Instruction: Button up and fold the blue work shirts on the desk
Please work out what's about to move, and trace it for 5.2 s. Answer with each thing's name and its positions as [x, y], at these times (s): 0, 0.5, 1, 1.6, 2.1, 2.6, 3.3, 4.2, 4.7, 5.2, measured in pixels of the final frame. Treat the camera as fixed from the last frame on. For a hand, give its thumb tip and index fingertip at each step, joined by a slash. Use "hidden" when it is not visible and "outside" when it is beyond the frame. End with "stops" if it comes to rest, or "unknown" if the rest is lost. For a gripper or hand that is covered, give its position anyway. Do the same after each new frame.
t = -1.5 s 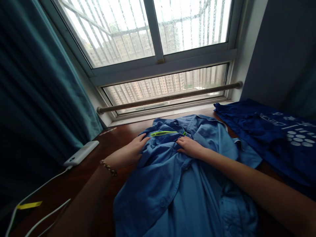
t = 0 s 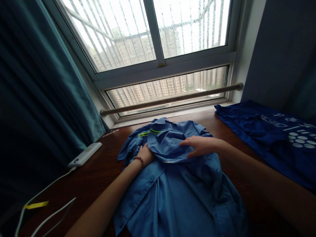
left hand: [157, 152]/[158, 147] [156, 152]/[158, 148] [156, 153]/[159, 146] [155, 149]/[159, 148] [132, 162]/[133, 163] [169, 140]/[173, 138] [167, 134]/[166, 132] [170, 137]/[169, 136] [171, 137]/[169, 136] [169, 134]/[167, 134]
right hand: [188, 163]/[177, 151] [201, 158]/[196, 152] unknown

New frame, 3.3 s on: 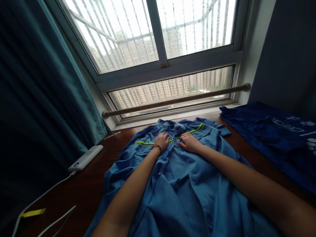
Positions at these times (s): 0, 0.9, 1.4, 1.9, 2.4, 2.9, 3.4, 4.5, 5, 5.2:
right hand: [178, 143]/[180, 140] [175, 146]/[177, 136] [178, 137]/[178, 137] [179, 134]/[178, 132] [176, 136]/[173, 135] [177, 136]/[171, 135] [175, 138]/[170, 138] [176, 136]/[173, 137] stops

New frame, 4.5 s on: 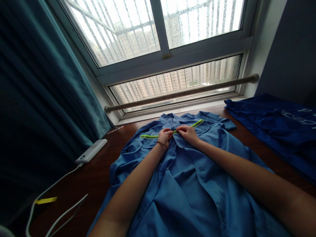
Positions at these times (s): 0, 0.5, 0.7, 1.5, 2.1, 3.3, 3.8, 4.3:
right hand: [179, 130]/[176, 131] [179, 132]/[177, 131] [179, 131]/[177, 130] [184, 147]/[183, 146] [181, 141]/[180, 139] [180, 146]/[176, 144] [178, 147]/[176, 142] [178, 146]/[177, 145]

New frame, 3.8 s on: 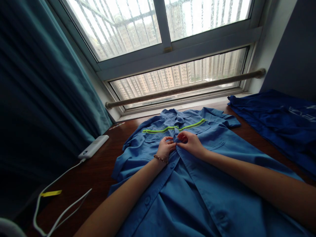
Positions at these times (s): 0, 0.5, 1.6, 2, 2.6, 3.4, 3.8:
light blue work shirt with neon stripes: [184, 167] [183, 167] [185, 168] [185, 168] [185, 167] [187, 163] [188, 161]
left hand: [179, 142]/[173, 139] [179, 144]/[172, 139] [181, 144]/[176, 146] [181, 144]/[176, 148] [177, 138]/[175, 140] [174, 153]/[175, 150] [183, 145]/[179, 145]
right hand: [179, 143]/[178, 139] [179, 142]/[179, 142] [179, 140]/[182, 142] [179, 140]/[183, 140] [177, 151]/[179, 147] [186, 150]/[189, 146] [191, 137]/[192, 139]

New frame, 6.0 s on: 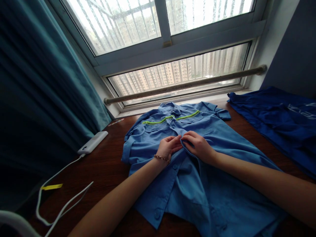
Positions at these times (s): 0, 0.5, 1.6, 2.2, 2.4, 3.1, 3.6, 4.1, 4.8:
light blue work shirt with neon stripes: [187, 157] [186, 157] [187, 158] [187, 158] [187, 158] [187, 154] [186, 151] stops
left hand: [181, 137]/[179, 139] [181, 141]/[175, 139] [181, 142]/[176, 141] [183, 144]/[177, 139] [183, 144]/[177, 135] [174, 136]/[174, 133] [170, 141]/[168, 135] [170, 160]/[169, 158] [182, 144]/[179, 140]
right hand: [185, 143]/[180, 141] [183, 143]/[183, 140] [183, 142]/[184, 143] [184, 143]/[186, 145] [183, 142]/[187, 146] [182, 162]/[187, 158] [179, 158]/[183, 157] [187, 167]/[187, 162] [184, 137]/[183, 139]

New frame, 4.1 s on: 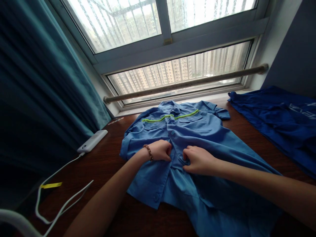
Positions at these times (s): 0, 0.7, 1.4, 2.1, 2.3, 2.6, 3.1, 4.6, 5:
left hand: [170, 159]/[168, 157] [182, 144]/[179, 139] [185, 139]/[183, 141] [181, 142]/[176, 139] [180, 143]/[176, 139] [180, 144]/[176, 140] [182, 143]/[175, 140] [177, 137]/[172, 133] [175, 137]/[172, 131]
right hand: [186, 166]/[186, 161] [184, 137]/[183, 139] [184, 140]/[185, 142] [181, 145]/[185, 140] [180, 145]/[185, 140] [180, 146]/[185, 141] [181, 140]/[185, 142] [178, 172]/[179, 159] [181, 168]/[184, 165]

